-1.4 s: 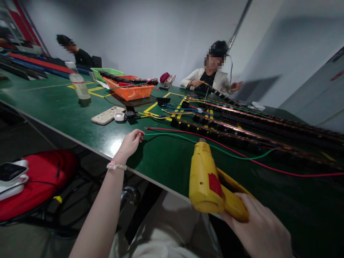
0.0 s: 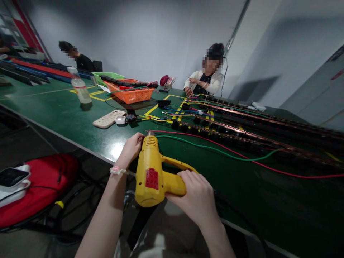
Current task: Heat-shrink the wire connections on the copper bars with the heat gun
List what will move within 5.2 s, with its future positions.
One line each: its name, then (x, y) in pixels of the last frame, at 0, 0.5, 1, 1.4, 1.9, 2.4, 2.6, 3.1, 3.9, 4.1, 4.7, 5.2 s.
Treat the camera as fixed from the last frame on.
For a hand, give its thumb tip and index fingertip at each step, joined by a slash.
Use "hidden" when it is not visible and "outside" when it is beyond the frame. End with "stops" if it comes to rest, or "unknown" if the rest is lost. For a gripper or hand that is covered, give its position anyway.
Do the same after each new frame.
yellow heat gun: (153, 175) (181, 174) (213, 182) (204, 179) (181, 173) (183, 178) (194, 180) (185, 173) (156, 176) (153, 177) (166, 167) (188, 167)
right hand: (166, 191)/(177, 181) (194, 191)/(203, 182) (225, 205)/(238, 199) (212, 202)/(228, 199) (188, 192)/(202, 187) (195, 196)/(207, 191) (203, 202)/(217, 195) (195, 192)/(208, 187) (170, 192)/(180, 182) (167, 193)/(178, 182) (178, 184)/(187, 176) (200, 186)/(208, 176)

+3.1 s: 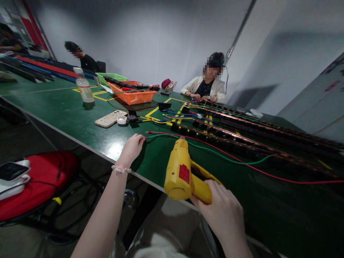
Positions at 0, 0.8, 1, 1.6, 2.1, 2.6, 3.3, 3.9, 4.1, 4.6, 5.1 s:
yellow heat gun: (183, 173) (155, 175) (151, 176) (164, 167) (185, 168) (184, 166) (155, 172) (179, 165) (193, 169) (199, 174) (168, 164)
right hand: (191, 192)/(204, 188) (167, 191)/(177, 182) (164, 192)/(175, 182) (176, 184)/(184, 176) (196, 186)/(204, 177) (173, 189)/(190, 158) (147, 207)/(159, 159) (171, 188)/(184, 154) (184, 192)/(198, 158) (186, 193)/(206, 163) (155, 186)/(174, 154)

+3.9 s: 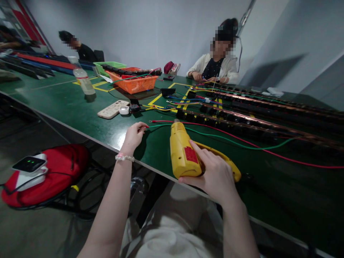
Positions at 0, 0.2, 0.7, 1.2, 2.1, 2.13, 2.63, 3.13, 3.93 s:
yellow heat gun: (187, 153) (202, 157) (209, 162) (175, 152) (177, 153) (181, 152) (228, 167) (229, 175) (229, 161)
copper bar with red, green, yellow and blue wires: (270, 133) (270, 133) (270, 133) (270, 133) (270, 133) (270, 133) (270, 133) (270, 133) (279, 136)
left hand: (145, 128)/(149, 127) (145, 128)/(149, 128) (146, 128)/(149, 127) (146, 128)/(149, 128) (145, 128)/(149, 128) (145, 128)/(149, 128) (143, 128)/(145, 129) (174, 114)/(173, 108) (178, 115)/(183, 111)
right hand: (179, 177)/(191, 141) (193, 180)/(208, 145) (195, 181)/(217, 150) (161, 175)/(181, 142) (168, 181)/(183, 141) (171, 179)/(186, 141) (237, 202)/(242, 161) (271, 186)/(262, 187) (276, 184)/(263, 191)

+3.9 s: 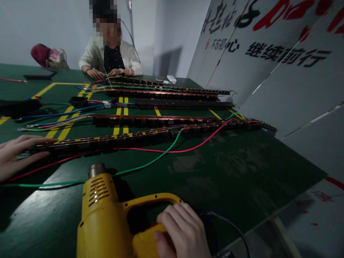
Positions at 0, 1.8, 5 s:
yellow heat gun: (110, 226) outside (34, 240)
copper bar with red, green, yellow and blue wires: (169, 133) (132, 155) (135, 162)
left hand: (46, 151)/(56, 138) outside outside
right hand: (160, 229)/(160, 229) outside outside

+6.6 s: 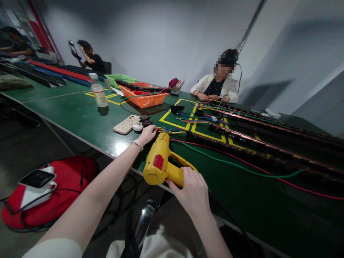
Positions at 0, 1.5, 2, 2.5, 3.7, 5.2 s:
yellow heat gun: (160, 162) (180, 162) (180, 162) (179, 161) (154, 160) (177, 161)
right hand: (169, 178)/(180, 173) (186, 182)/(199, 174) (186, 180)/(200, 175) (183, 177)/(191, 175) (161, 177)/(169, 170) (183, 178)/(190, 172)

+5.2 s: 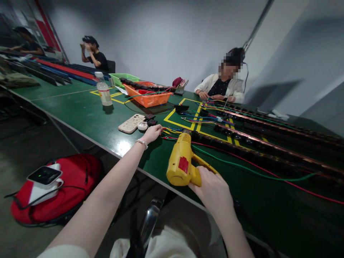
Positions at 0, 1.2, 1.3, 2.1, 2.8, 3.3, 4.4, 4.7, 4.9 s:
yellow heat gun: (182, 162) (174, 163) (178, 163) (188, 163) (163, 160) (169, 162) (185, 162) (170, 161) (167, 160)
right hand: (189, 179)/(196, 173) (183, 181)/(188, 172) (187, 180)/(193, 172) (196, 180)/(203, 172) (170, 178)/(177, 169) (177, 180)/(183, 170) (192, 178)/(198, 172) (180, 176)/(184, 168) (176, 176)/(180, 168)

